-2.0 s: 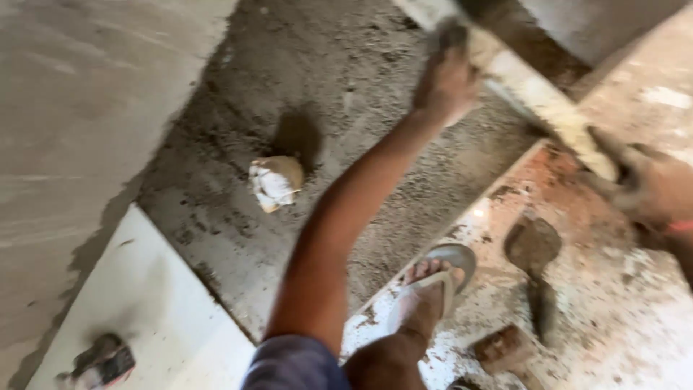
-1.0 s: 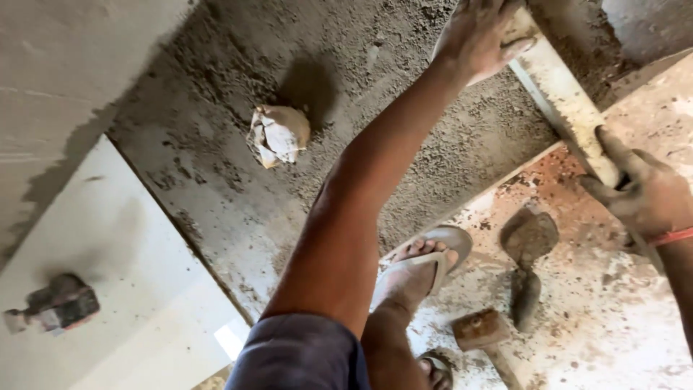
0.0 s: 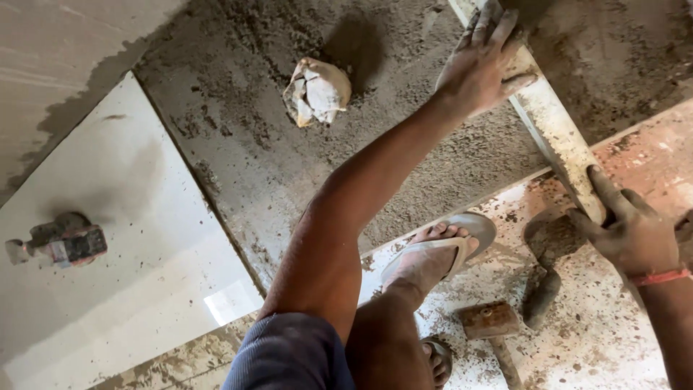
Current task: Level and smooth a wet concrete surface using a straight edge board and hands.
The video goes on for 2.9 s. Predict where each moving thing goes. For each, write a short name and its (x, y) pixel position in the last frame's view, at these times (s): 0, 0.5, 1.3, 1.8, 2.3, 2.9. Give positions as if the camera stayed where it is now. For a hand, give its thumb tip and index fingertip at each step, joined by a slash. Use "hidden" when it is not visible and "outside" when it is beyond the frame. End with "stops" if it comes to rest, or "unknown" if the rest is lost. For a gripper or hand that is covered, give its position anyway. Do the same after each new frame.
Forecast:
long white straight edge board: (514, 70) (445, 80) (384, 96) (390, 86) (386, 87) (454, 56)
left hand: (527, 79)/(527, 23) (462, 93)/(452, 44) (416, 99)/(401, 74) (424, 100)/(406, 71) (417, 90)/(406, 76) (476, 56)/(472, 34)
right hand: (575, 219)/(595, 172) (507, 227)/(523, 183) (468, 243)/(476, 208) (458, 255)/(468, 214) (462, 276)/(473, 227) (525, 250)/(530, 203)

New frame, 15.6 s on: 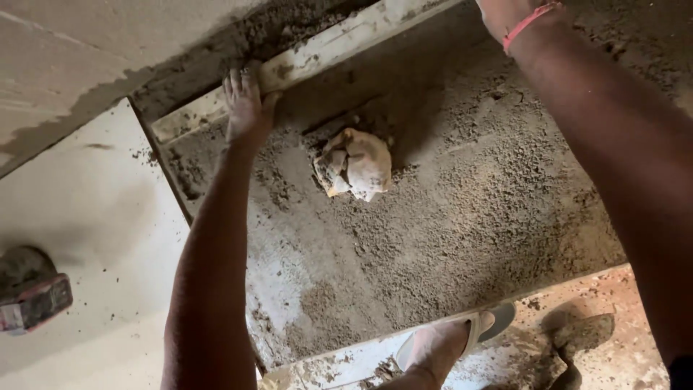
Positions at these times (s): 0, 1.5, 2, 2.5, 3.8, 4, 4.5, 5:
long white straight edge board: (346, 39) (280, 25) (284, 22) (333, 11) (374, 54) stops
left hand: (278, 92)/(251, 58) (232, 58)/(222, 13) (235, 44)/(227, 18) (247, 67)/(232, 26) (293, 28)/(274, 22) (294, 9)/(275, 9) (520, 293)/(528, 246) (402, 331)/(399, 324)

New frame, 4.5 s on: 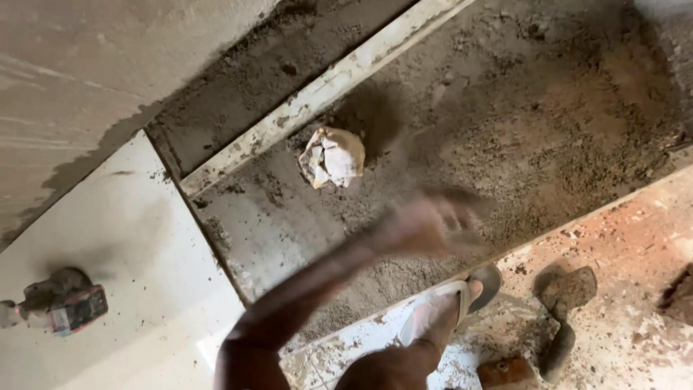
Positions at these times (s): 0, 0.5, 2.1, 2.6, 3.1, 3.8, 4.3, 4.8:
left hand: (476, 246)/(485, 212) (393, 303)/(391, 300) (498, 89)/(486, 74) (484, 107)/(481, 81) (486, 94)/(480, 81) (486, 120)/(480, 116) (483, 148)/(489, 143) (599, 264)/(605, 253)

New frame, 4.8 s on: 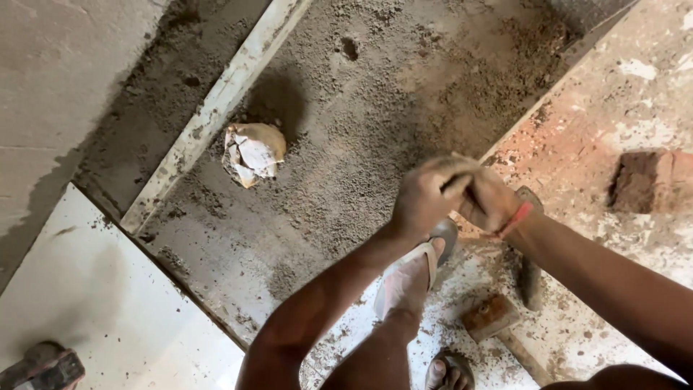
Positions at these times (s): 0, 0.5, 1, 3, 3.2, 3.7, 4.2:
long white straight edge board: (240, 74) (240, 74) (203, 96) (255, 152) (301, 123) (311, 121) (312, 112)
left hand: (470, 178)/(471, 167) (294, 170)/(295, 159) (208, 117)/(177, 103) (335, 174)/(350, 149) (358, 151)/(377, 126) (336, 136)/(353, 102) (291, 113)/(317, 83)
right hand: (459, 153)/(444, 167) (523, 201)/(526, 196) (390, 195)/(390, 189) (430, 218)/(419, 168) (442, 197)/(439, 149) (437, 186)/(440, 140) (434, 178)/(440, 138)

